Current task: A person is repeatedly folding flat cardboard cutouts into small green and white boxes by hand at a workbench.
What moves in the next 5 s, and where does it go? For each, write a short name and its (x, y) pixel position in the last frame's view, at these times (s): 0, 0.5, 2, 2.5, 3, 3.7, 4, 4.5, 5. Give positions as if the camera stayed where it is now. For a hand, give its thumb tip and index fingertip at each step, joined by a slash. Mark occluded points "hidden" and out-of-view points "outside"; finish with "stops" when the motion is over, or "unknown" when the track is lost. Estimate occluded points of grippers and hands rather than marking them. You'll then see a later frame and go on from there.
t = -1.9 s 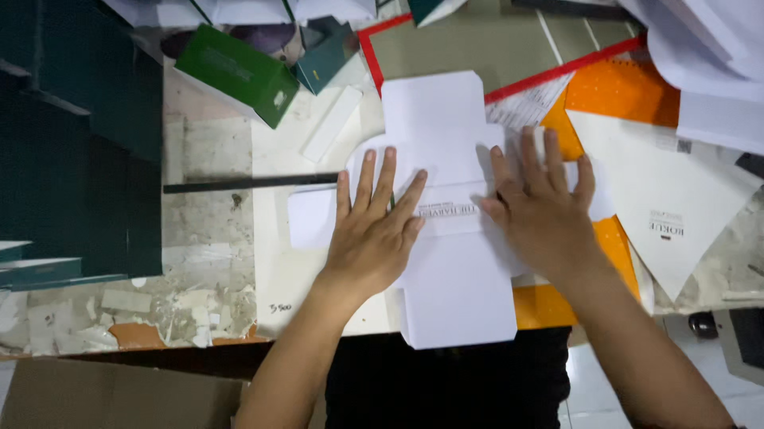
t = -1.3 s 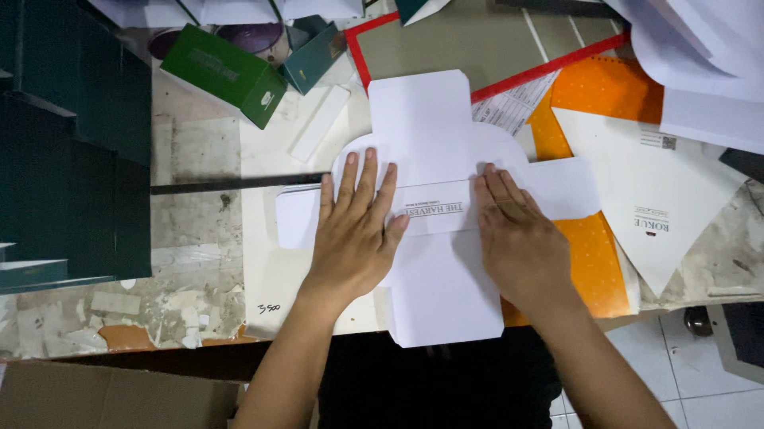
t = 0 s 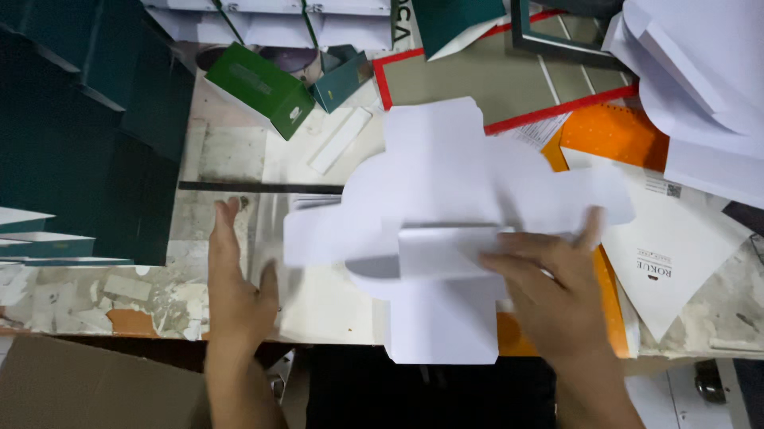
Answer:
green and white cardboard box cutout: (444, 209) (435, 234) (434, 208) (439, 200) (434, 197) (436, 194) (436, 193) (460, 212) (442, 236)
left hand: (269, 261)/(213, 203) (408, 328)/(413, 320) (409, 313)/(432, 251) (406, 268)/(441, 213) (416, 228)/(423, 190) (487, 303)/(457, 210) (482, 300)/(449, 205) (275, 241)/(239, 183) (408, 290)/(416, 292)
right hand: (512, 251)/(486, 261) (465, 337)/(463, 310) (445, 309)/(449, 263) (465, 285)/(457, 228) (456, 232)/(459, 189) (456, 251)/(452, 205) (457, 249)/(451, 205) (521, 266)/(509, 274) (540, 249)/(564, 217)

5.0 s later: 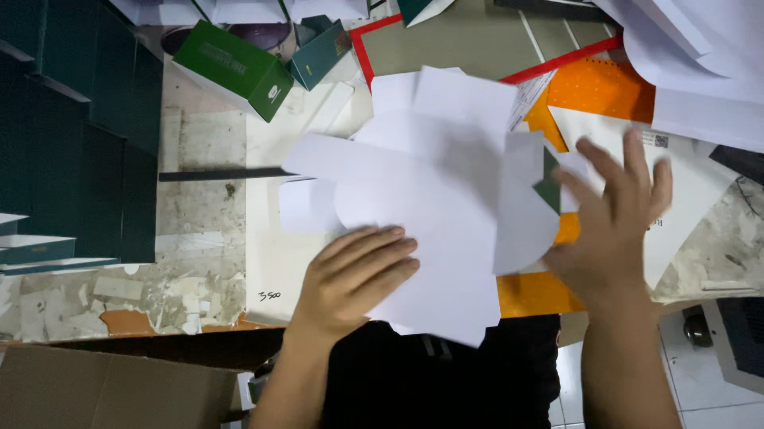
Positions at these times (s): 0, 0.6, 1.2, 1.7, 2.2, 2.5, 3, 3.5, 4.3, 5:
green and white cardboard box cutout: (439, 205) (420, 189) (427, 187) (432, 188) (434, 170) (435, 167) (435, 168) (435, 172) (430, 219) (417, 190)
left hand: (410, 262)/(418, 264) (401, 268)/(415, 250) (414, 269)/(425, 227) (405, 237)/(431, 192) (404, 192)/(407, 153) (401, 190)/(404, 149) (481, 229)/(442, 165) (480, 220)/(450, 166) (407, 292)/(408, 285) (427, 294)/(435, 275)
right hand: (537, 210)/(559, 175) (501, 266)/(481, 259) (451, 255)/(458, 218) (475, 233)/(471, 219) (469, 185)/(477, 142) (411, 208)/(405, 175) (484, 195)/(485, 155) (467, 204)/(475, 156) (525, 207)/(542, 191) (478, 292)/(471, 287)

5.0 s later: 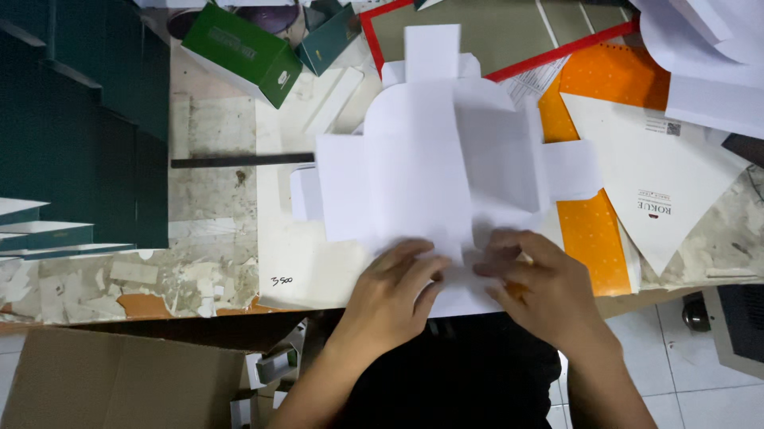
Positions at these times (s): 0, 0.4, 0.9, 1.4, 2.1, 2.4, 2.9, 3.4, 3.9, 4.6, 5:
green and white cardboard box cutout: (427, 179) (431, 173) (434, 172) (437, 162) (440, 160) (445, 161) (488, 187) (466, 229) (456, 227) (454, 233) (454, 237)
left hand: (437, 281)/(446, 263) (441, 262)/(451, 247) (425, 236)/(447, 208) (432, 209)/(434, 170) (426, 211)/(433, 171) (439, 221)/(446, 199) (313, 255)/(348, 243) (380, 264)/(367, 199) (388, 242)/(417, 187) (391, 229)/(405, 182) (408, 247)/(400, 178)
right hand: (486, 279)/(479, 274) (459, 276)/(463, 247) (466, 251)/(463, 207) (465, 197)/(463, 155) (474, 212)/(469, 176) (555, 221)/(528, 186) (576, 249)/(595, 238) (535, 242)/(569, 189) (511, 216)/(527, 175) (486, 250)/(503, 185) (506, 214)/(499, 176)

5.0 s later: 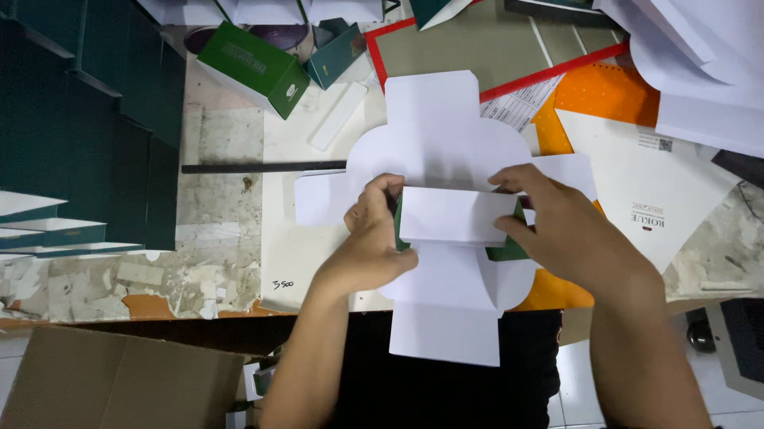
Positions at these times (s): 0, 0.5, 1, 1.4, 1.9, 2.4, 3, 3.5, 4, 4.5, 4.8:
green and white cardboard box cutout: (451, 244) (455, 244) (452, 242) (448, 243) (428, 194) (457, 207) (453, 227) (456, 238) stops
left hand: (407, 253)/(401, 188) (411, 197)/(417, 191) (410, 192)/(427, 204) (440, 186)/(451, 193) (364, 194)/(363, 138) (388, 217)/(384, 213) (392, 218)/(408, 209) (405, 211)/(417, 202) (404, 261)/(412, 219) (404, 251)/(424, 216) (406, 222)/(422, 207)
right hand: (501, 223)/(495, 187) (504, 202)/(496, 189) (500, 197)/(503, 204) (503, 198)/(504, 200) (606, 194)/(650, 164) (518, 226)/(539, 185) (512, 220)/(505, 213) (488, 214)/(498, 223) (498, 291)/(495, 226) (495, 242)/(477, 213) (500, 229)/(491, 217)

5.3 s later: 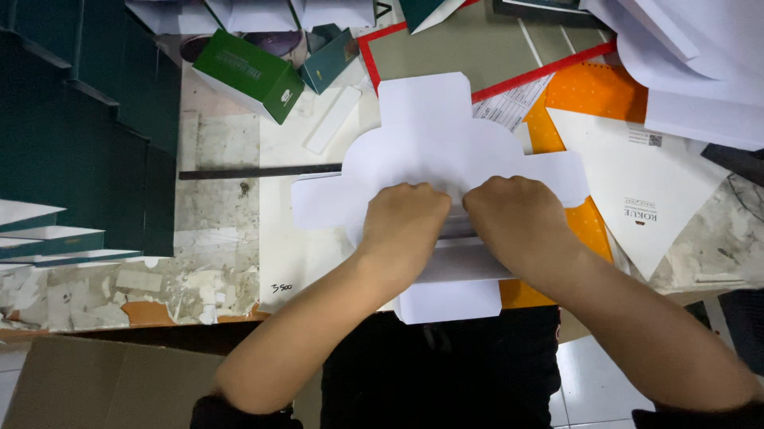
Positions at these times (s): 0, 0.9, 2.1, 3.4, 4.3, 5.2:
green and white cardboard box cutout: (455, 241) (456, 198) (452, 239) (461, 205) (465, 233) (452, 216)
left hand: (411, 224)/(429, 227) (445, 242)/(403, 162) (418, 178)/(450, 132) (403, 229)/(411, 168) (409, 253)/(425, 204) (432, 234)/(418, 143)
right hand: (504, 219)/(496, 219) (478, 176)/(494, 110) (484, 253)/(474, 192) (472, 221)/(535, 146) (494, 182)/(467, 156) (445, 228)/(438, 136)

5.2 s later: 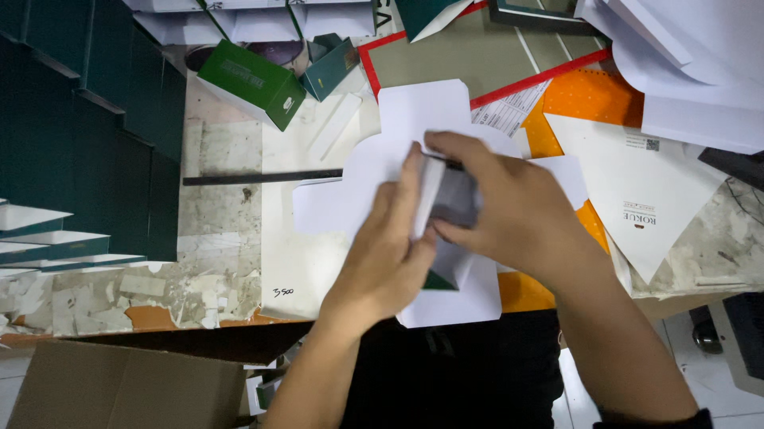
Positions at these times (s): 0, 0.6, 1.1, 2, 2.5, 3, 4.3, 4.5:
green and white cardboard box cutout: (448, 218) (454, 211) (452, 215) (463, 259) (456, 260) (453, 229) (380, 317) (383, 333)
left hand: (428, 236)/(414, 147) (453, 227)/(420, 166) (415, 194)/(408, 146) (441, 196)/(470, 157) (426, 217)/(462, 154) (455, 205)/(398, 119) (332, 268)/(369, 233) (334, 287)/(373, 256)
right hand: (442, 230)/(434, 140) (495, 207)/(485, 139) (473, 201)/(503, 133) (463, 227)/(484, 147) (470, 234)/(466, 181) (478, 223)/(520, 140) (382, 279)/(384, 262) (398, 299)/(382, 251)

